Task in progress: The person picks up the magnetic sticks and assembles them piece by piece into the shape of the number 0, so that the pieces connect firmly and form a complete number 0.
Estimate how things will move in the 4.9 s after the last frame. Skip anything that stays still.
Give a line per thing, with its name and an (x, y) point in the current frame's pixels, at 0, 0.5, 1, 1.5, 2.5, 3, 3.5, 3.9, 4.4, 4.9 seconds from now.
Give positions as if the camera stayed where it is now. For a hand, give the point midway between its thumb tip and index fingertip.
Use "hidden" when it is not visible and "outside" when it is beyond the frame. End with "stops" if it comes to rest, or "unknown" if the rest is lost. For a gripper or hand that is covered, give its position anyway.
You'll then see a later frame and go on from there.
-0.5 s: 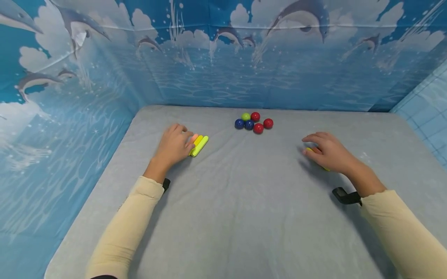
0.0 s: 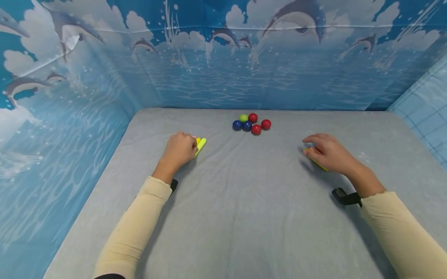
lime green magnetic stick: (200, 146) (200, 146) (210, 146) (242, 144) (255, 144) stops
red magnetic ball: (266, 125) (266, 125) (266, 125) (266, 125) (266, 125) (266, 125) (266, 125) (270, 127) (275, 140) (273, 141)
left hand: (202, 149) (205, 153) (213, 148) (246, 144) (258, 144) stops
right hand: (310, 147) (311, 147) (313, 146) (303, 146) (289, 138) (277, 125) (271, 126) (275, 128) (280, 141) (278, 141)

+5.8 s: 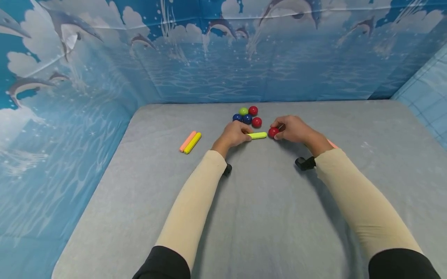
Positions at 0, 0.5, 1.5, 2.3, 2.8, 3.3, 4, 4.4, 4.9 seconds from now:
blue magnetic ball: (237, 118) (237, 118) (237, 118) (237, 118) (237, 118) (237, 118) (234, 123) (234, 127) (234, 128)
left hand: (259, 136) (254, 132) (258, 133) (252, 130) (229, 122) (242, 117) (241, 122) (241, 123) (243, 127)

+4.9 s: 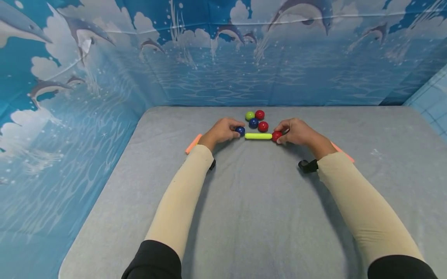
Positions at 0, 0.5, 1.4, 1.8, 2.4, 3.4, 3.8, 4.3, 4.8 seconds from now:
left hand: (249, 130) (241, 131) (246, 133) (246, 134) (246, 134) (244, 131) (222, 129) (198, 136) (204, 140)

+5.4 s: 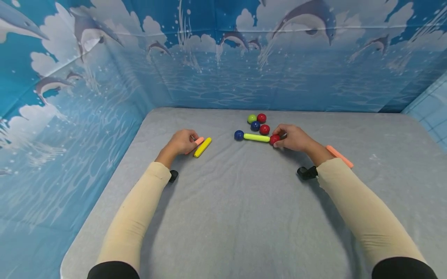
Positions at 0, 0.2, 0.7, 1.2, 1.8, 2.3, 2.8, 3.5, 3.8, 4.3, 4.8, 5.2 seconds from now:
peach magnetic stick: (196, 143) (196, 143) (195, 139) (208, 146) (223, 155) (231, 152) (233, 151) (235, 152) stops
left hand: (204, 142) (204, 142) (205, 137) (218, 140) (234, 149) (241, 146) (241, 144) (243, 145) (242, 146) (235, 139) (245, 137) (246, 137)

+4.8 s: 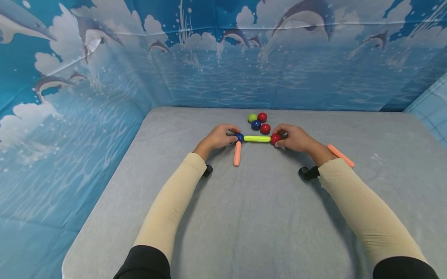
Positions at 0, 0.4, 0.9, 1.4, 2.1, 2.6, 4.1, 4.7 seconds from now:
red magnetic ball: (265, 129) (265, 129) (265, 129) (265, 129) (265, 129) (265, 128) (247, 169) (240, 173)
right hand: (280, 140) (281, 139) (280, 139) (281, 139) (278, 128) (271, 128) (252, 170) (247, 174)

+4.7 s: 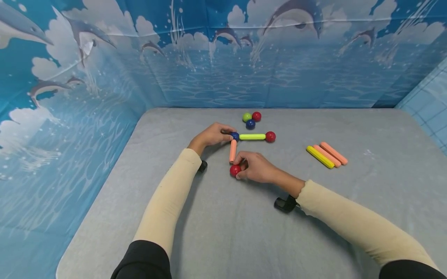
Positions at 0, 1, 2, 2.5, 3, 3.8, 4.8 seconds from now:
red magnetic ball: (235, 170) (232, 168) (234, 167) (232, 164) stops
left hand: (241, 134) (241, 135) (241, 134) (241, 133) (242, 131) (216, 133) (207, 141)
right hand: (242, 171) (240, 168) (240, 167) (238, 164) (238, 163) (277, 152) (250, 132)

